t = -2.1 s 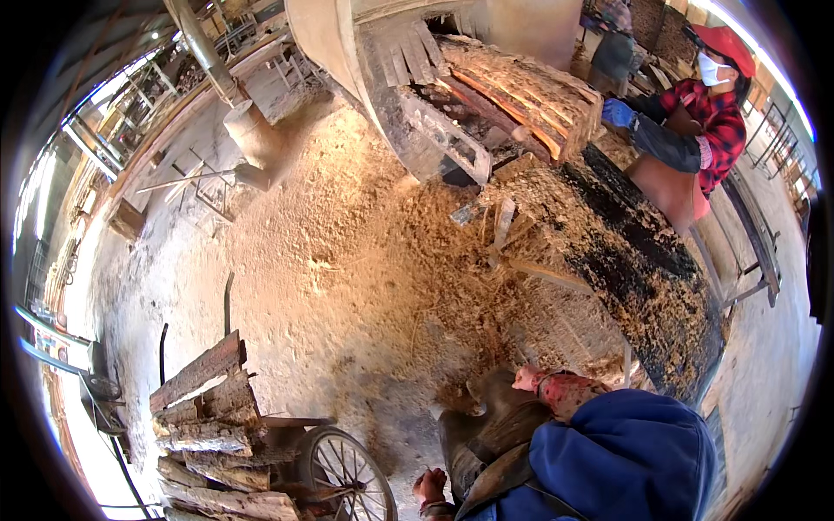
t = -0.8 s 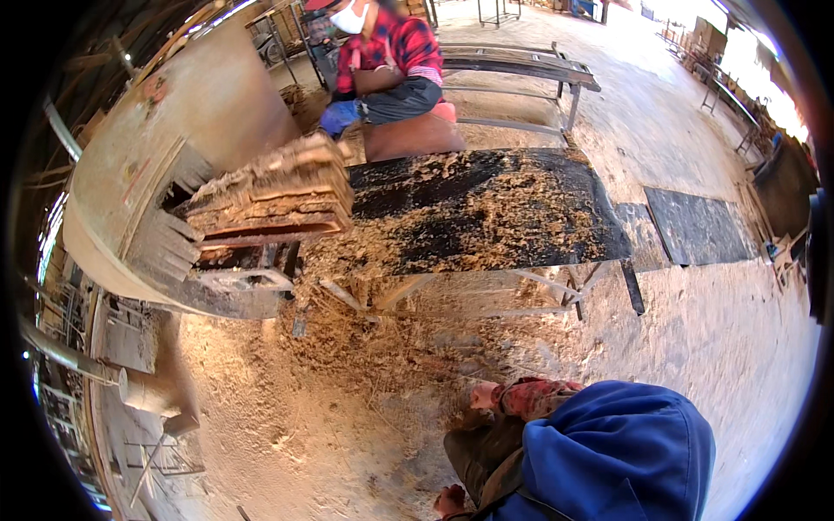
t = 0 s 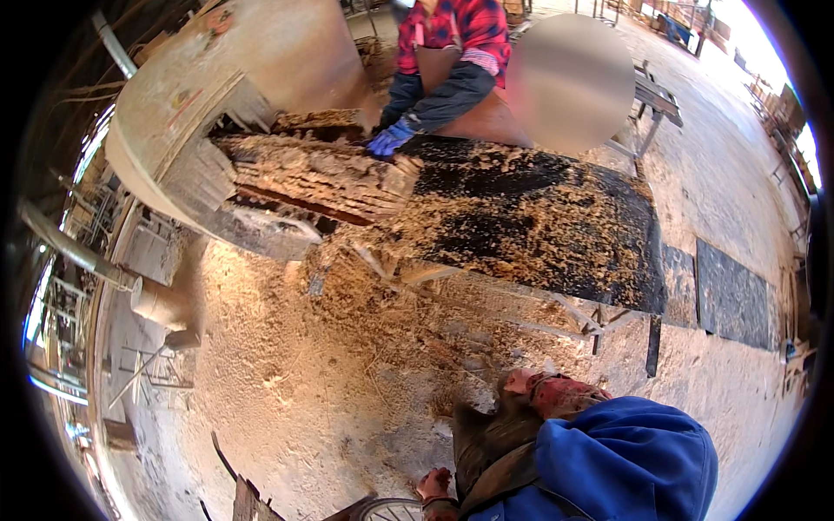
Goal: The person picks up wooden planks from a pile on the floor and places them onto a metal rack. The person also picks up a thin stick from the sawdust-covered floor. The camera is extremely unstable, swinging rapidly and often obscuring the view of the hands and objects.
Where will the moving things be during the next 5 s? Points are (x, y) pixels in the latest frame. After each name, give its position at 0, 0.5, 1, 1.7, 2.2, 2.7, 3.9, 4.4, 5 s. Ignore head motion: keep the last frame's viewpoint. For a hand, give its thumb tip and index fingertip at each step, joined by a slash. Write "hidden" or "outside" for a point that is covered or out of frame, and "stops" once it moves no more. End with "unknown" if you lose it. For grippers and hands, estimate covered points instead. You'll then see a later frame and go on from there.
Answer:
long bark slab with flared pale end: hidden hidden hidden (648, 228) (648, 228) (648, 228) (638, 246) (529, 273) (378, 506)
left hand: (434, 470)/(438, 470) (420, 469)/(423, 469) (409, 465)/(414, 466) (420, 465)/(425, 467) (413, 444)/(418, 449) (460, 459)/(463, 462) (506, 430)/(512, 437) (463, 451)/(468, 451) outside/(416, 517)
right hand: (503, 390)/(509, 386) (490, 399)/(497, 395) (488, 403)/(494, 400) (490, 396)/(495, 392) (559, 391)/(559, 391) (653, 267)/(656, 266) (646, 278)/(644, 272) (571, 289)/(570, 278) (435, 477)/(439, 464)

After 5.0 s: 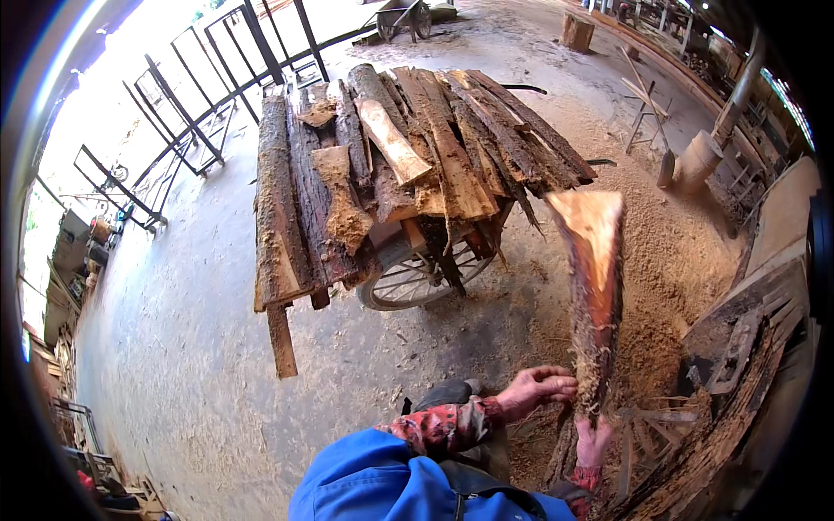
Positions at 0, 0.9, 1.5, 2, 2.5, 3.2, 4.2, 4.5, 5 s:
long bark slab with flared pale end: (593, 345) (431, 222) (358, 169) (331, 175) (337, 168) (362, 176) hidden hidden hidden
left hand: (563, 381)/(568, 373) (438, 252)/(439, 245) (345, 155)/(346, 152) (350, 236)/(345, 223) (398, 281)/(396, 240) (406, 314)/(404, 300) (445, 366)/(442, 362) (474, 368)/(470, 363) (493, 374)/(489, 374)
right hand: (587, 415)/(591, 424) (482, 399)/(507, 385) (417, 320)/(442, 310) (402, 284)/(412, 267) (458, 401)/(462, 408) (468, 442)/(470, 451) (491, 455)/(484, 463) (524, 454)/(518, 461) (565, 470)/(559, 477)

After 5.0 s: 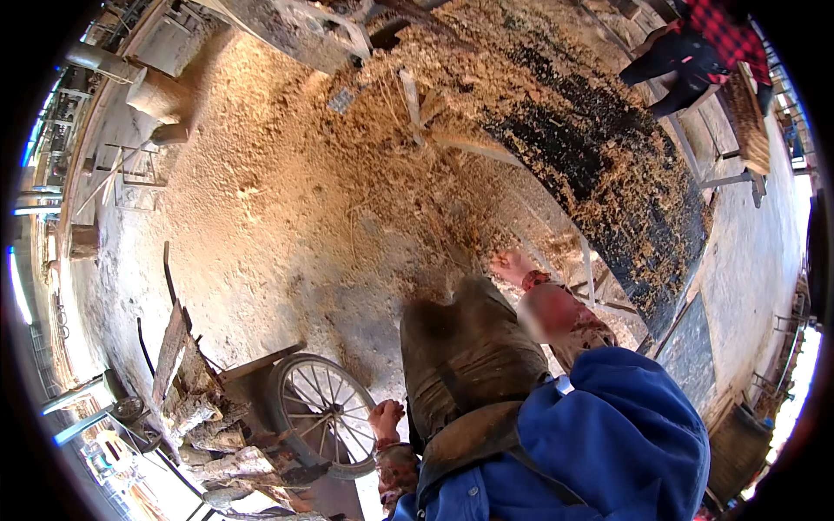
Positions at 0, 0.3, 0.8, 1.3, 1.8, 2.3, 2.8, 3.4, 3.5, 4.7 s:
thin dark wooden stick: (424, 21) (424, 21) (424, 21) (424, 21) (410, 13) (400, 16) (394, 14) (379, 16) stops
left hand: (391, 403)/(392, 402) (384, 390)/(387, 389) (361, 366)/(368, 367) (333, 341)/(337, 344) (349, 301)/(355, 304) (358, 292)/(363, 294) (371, 308)/(369, 313) (373, 299)/(372, 305) (373, 298)/(373, 304) (371, 291)/(373, 294)
right hand: (490, 269)/(501, 271) (494, 296)/(501, 299) (445, 263)/(456, 267) (403, 166)/(411, 168) (424, 36)/(436, 13) (415, 30)/(423, 12) (407, 27)/(415, 19) (399, 31)/(405, 21) (399, 31)/(403, 19) (385, 27)/(393, 18)

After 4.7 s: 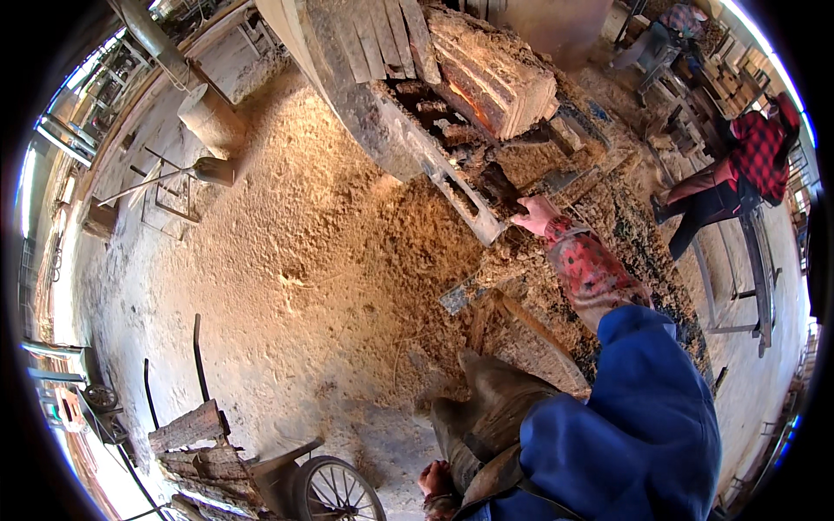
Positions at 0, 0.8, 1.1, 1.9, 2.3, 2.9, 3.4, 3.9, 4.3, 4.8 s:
reddish-brown slab with orange streaked end: (463, 104) (463, 104) (463, 104) (448, 93) (444, 97) (435, 113) (425, 137) (454, 152) (512, 287) (492, 436)
thin dark wooden stick: (500, 188) (519, 234) hidden hidden hidden hidden hidden hidden hidden hidden
left hand: (437, 462)/(439, 465) (433, 454)/(436, 457) (432, 451)/(435, 453) (438, 463)/(444, 464) (437, 459)/(443, 459) (444, 463)/(452, 464) (445, 462)/(453, 462) (442, 466)/(446, 466) (428, 460)/(433, 462) (422, 451)/(423, 449)
right hand: (517, 217)/(523, 200) (530, 243)/(535, 235) (516, 230)/(521, 215) (465, 128)/(475, 100) (472, 126)/(478, 115) (490, 128)/(490, 127) (494, 147)/(500, 138) (497, 159)/(504, 155) (588, 296)/(587, 290) (568, 428)/(574, 417)

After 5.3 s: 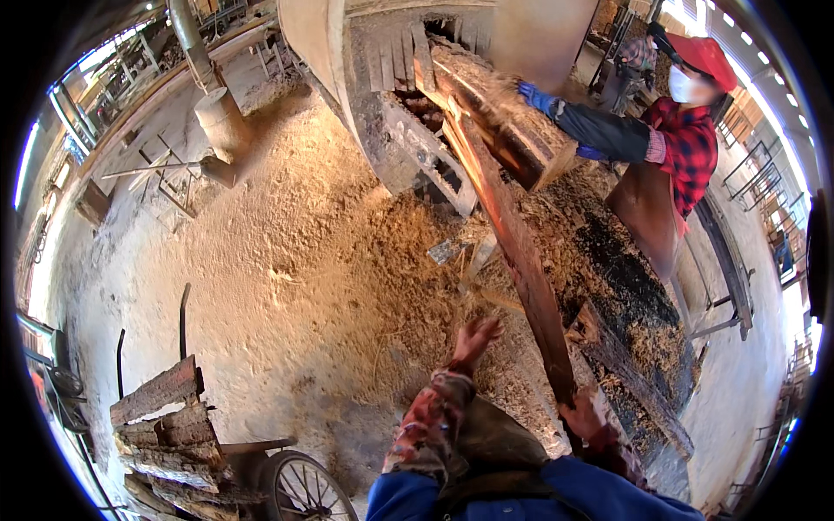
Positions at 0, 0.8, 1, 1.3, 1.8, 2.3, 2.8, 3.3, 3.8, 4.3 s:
reddish-brown slab with orange streaked end: (521, 258) (493, 277) (437, 306) (359, 374) (264, 422) (196, 416) (143, 389) (151, 403) stops
left hand: (491, 317)/(496, 320) (527, 341)/(524, 336) (480, 366)/(477, 360) (427, 411)/(423, 403) (319, 448)/(319, 436) (220, 429)/(225, 421) (168, 414)/(171, 407) (326, 494)/(332, 487) (366, 487)/(370, 484) (372, 495)/(378, 492)
right hand: (560, 406)/(567, 406) (578, 425)/(580, 416) (569, 415)/(567, 401) (550, 407)/(549, 393) (474, 443)/(487, 419) (335, 440)/(354, 419) (194, 382)/(198, 372) (170, 395)/(176, 375) (187, 391)/(177, 379) (271, 352)/(272, 340)

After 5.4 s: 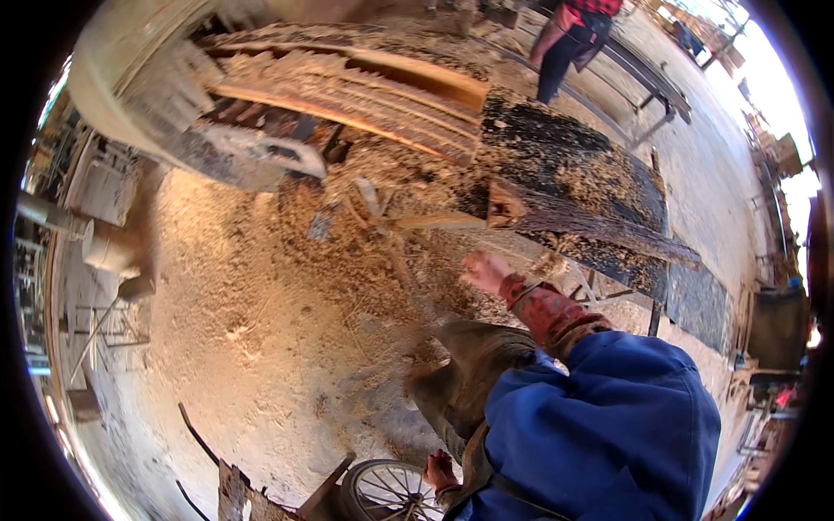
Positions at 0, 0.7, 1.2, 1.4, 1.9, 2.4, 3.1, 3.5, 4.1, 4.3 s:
dark rough bark slab with wide cut end: (586, 228) (559, 221) (529, 268) (492, 333) outside outside outside outside outside outside
left hand: (429, 456)/(434, 455) (457, 414)/(462, 413) (448, 420)/(453, 419) (435, 425)/(434, 420) (441, 460)/(428, 447) (389, 516)/(383, 507) outside outside outside outside
right hand: (466, 278)/(467, 264) (549, 229)/(543, 188) (513, 261)/(510, 240) (461, 312)/(454, 299) (365, 514)/(356, 489) (396, 457)/(398, 440) (417, 424)/(420, 395) (387, 504)/(392, 477) outside/(291, 513) outside

